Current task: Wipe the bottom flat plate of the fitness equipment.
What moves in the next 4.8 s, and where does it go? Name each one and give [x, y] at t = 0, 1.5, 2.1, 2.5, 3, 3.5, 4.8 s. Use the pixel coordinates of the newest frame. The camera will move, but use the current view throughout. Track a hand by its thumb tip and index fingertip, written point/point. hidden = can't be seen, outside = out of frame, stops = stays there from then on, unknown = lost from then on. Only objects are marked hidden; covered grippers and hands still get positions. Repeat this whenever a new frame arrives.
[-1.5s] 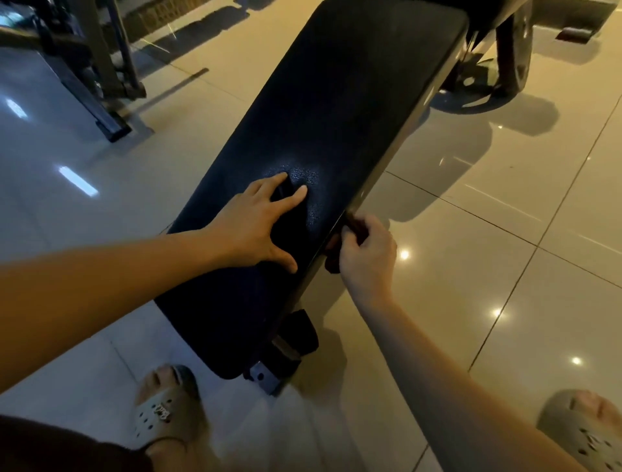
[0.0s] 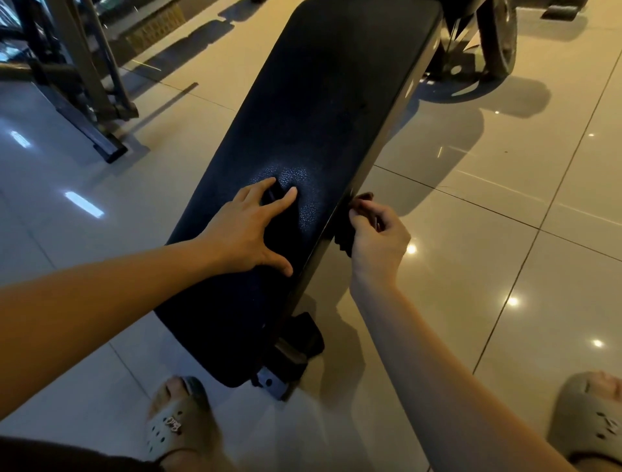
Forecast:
dark red cleaning cloth: [352, 222] [359, 240] [309, 299] [253, 368] [268, 358] [271, 353] [255, 353]
left hand: [295, 269]/[296, 186] [273, 256]/[289, 188] [247, 262]/[239, 247] [261, 342]/[257, 335] [252, 322]/[250, 320] [257, 319]/[260, 320] [217, 314]/[209, 315]
right hand: [350, 207]/[352, 196] [359, 228]/[375, 214] [304, 292]/[312, 267] [257, 359]/[263, 343] [283, 307]/[292, 309] [279, 307]/[294, 313] [302, 320]/[303, 332]

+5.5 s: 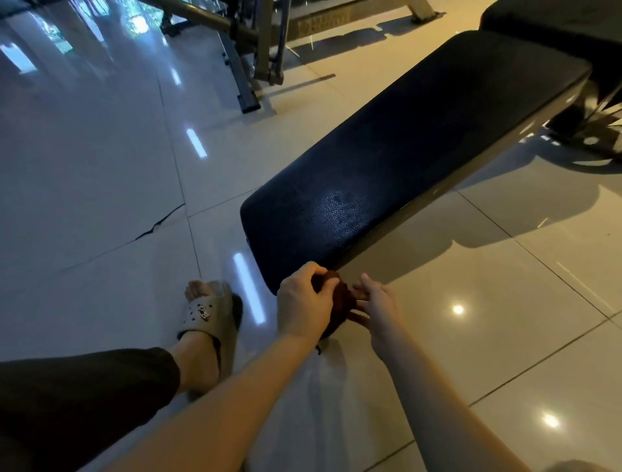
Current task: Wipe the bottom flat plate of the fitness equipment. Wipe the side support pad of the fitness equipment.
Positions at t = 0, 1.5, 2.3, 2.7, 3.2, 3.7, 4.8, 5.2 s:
dark red cleaning cloth: [336, 302] [491, 220] [448, 234] [408, 226] [442, 197] [412, 225] [441, 203] [460, 188]
left hand: [334, 276]/[331, 272] [484, 203]/[487, 164] [412, 198]/[407, 188] [431, 158]/[432, 131] [426, 157]/[427, 132] stops
right hand: [360, 275]/[350, 287] [522, 198]/[483, 203] [461, 219]/[466, 219] [411, 213]/[411, 213] [446, 186]/[450, 185] [414, 211]/[415, 211] [449, 190]/[451, 189] [470, 176]/[470, 176]

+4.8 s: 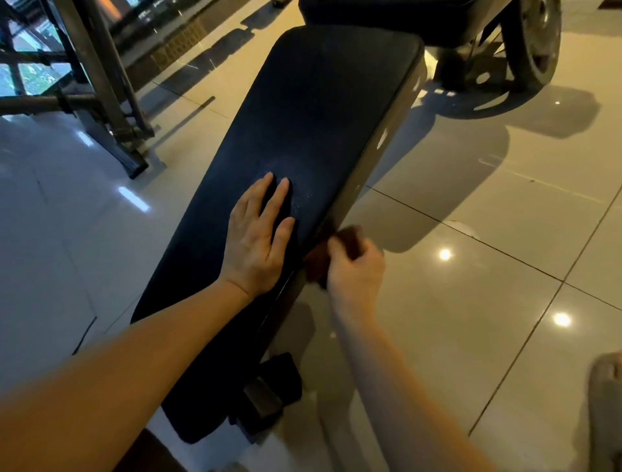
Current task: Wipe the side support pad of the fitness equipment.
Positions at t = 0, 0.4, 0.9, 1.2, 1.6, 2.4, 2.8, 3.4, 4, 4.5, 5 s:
dark red cleaning cloth: [330, 255] [343, 231] [356, 220] [332, 239] [353, 214] [338, 234] [336, 239] [369, 182] [308, 279] [354, 211] [392, 144]
left hand: [288, 216]/[282, 182] [288, 215]/[281, 181] [289, 215]/[283, 182] [288, 216]/[283, 181] [288, 216]/[283, 181] [288, 217]/[283, 181] [288, 219]/[282, 182] [288, 218]/[282, 182] [288, 217]/[281, 181] [332, 159]/[309, 124] [357, 118]/[336, 93]
right hand: [333, 237]/[334, 234] [347, 213]/[349, 212] [357, 199]/[363, 196] [337, 220]/[339, 213] [355, 197]/[364, 191] [339, 211]/[341, 205] [338, 221]/[338, 217] [376, 170]/[384, 167] [309, 255]/[315, 252] [362, 191]/[371, 189] [395, 123]/[397, 119]

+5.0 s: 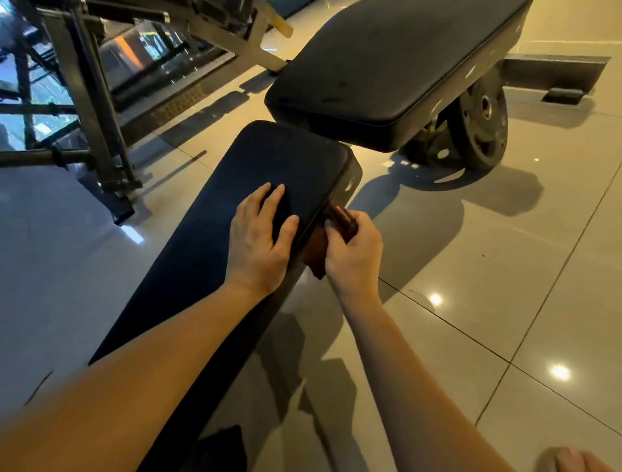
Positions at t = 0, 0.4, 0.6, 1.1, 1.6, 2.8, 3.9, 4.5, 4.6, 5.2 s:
dark red cleaning cloth: [326, 236] [336, 224] [306, 271] [329, 231] [304, 264] [300, 280] [362, 187] [358, 193] [335, 214] [358, 195]
right hand: [329, 219]/[331, 215] [338, 201]/[342, 203] [304, 249]/[304, 247] [336, 209]/[337, 212] [306, 238]/[306, 242] [301, 255]/[302, 259] [361, 165]/[368, 166] [361, 171]/[366, 174] [343, 184]/[349, 185] [367, 171]/[372, 173]

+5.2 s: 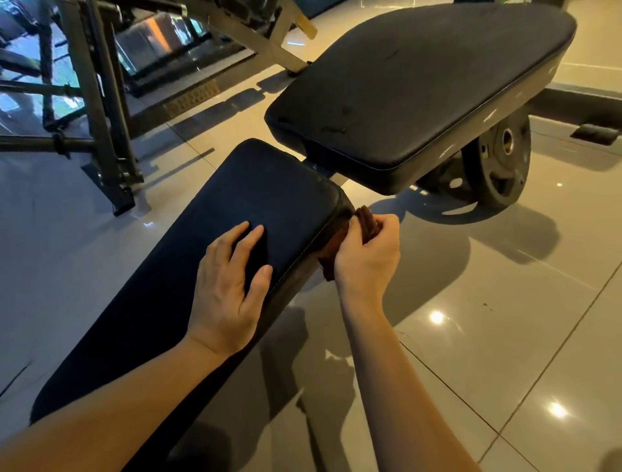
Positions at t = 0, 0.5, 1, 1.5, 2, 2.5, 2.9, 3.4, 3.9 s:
dark red cleaning cloth: [347, 239] [319, 266] [334, 250] [321, 263] [341, 240] [314, 275] [313, 275] [284, 321] [301, 294]
right hand: [359, 215]/[365, 217] [334, 237]/[340, 239] [356, 216]/[354, 221] [339, 229]/[340, 232] [362, 213]/[360, 216] [326, 244]/[326, 250] [325, 245]/[325, 253] [283, 288]/[284, 300] [310, 258]/[307, 267]

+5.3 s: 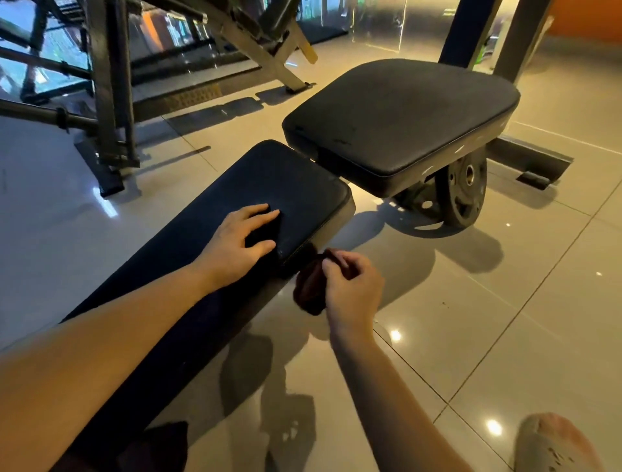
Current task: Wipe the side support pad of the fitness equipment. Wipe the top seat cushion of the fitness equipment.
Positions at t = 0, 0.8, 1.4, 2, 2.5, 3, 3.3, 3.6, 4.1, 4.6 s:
dark red cleaning cloth: [315, 281] [363, 233] [481, 157] [510, 174] [463, 183] [412, 194] [428, 185] [419, 188] [446, 168] [414, 187]
left hand: [271, 242]/[276, 208] [346, 204]/[352, 208] [508, 167]/[475, 149] [526, 190]/[497, 191] [447, 187]/[423, 191] [411, 161]/[389, 134] stops
right hand: [326, 256]/[329, 249] [376, 211]/[367, 206] [497, 111]/[487, 113] [528, 136]/[508, 150] [472, 168]/[469, 173] [421, 179]/[417, 185] [444, 166]/[437, 172] [431, 170]/[423, 176] [462, 151]/[454, 154] [425, 170]/[419, 175]

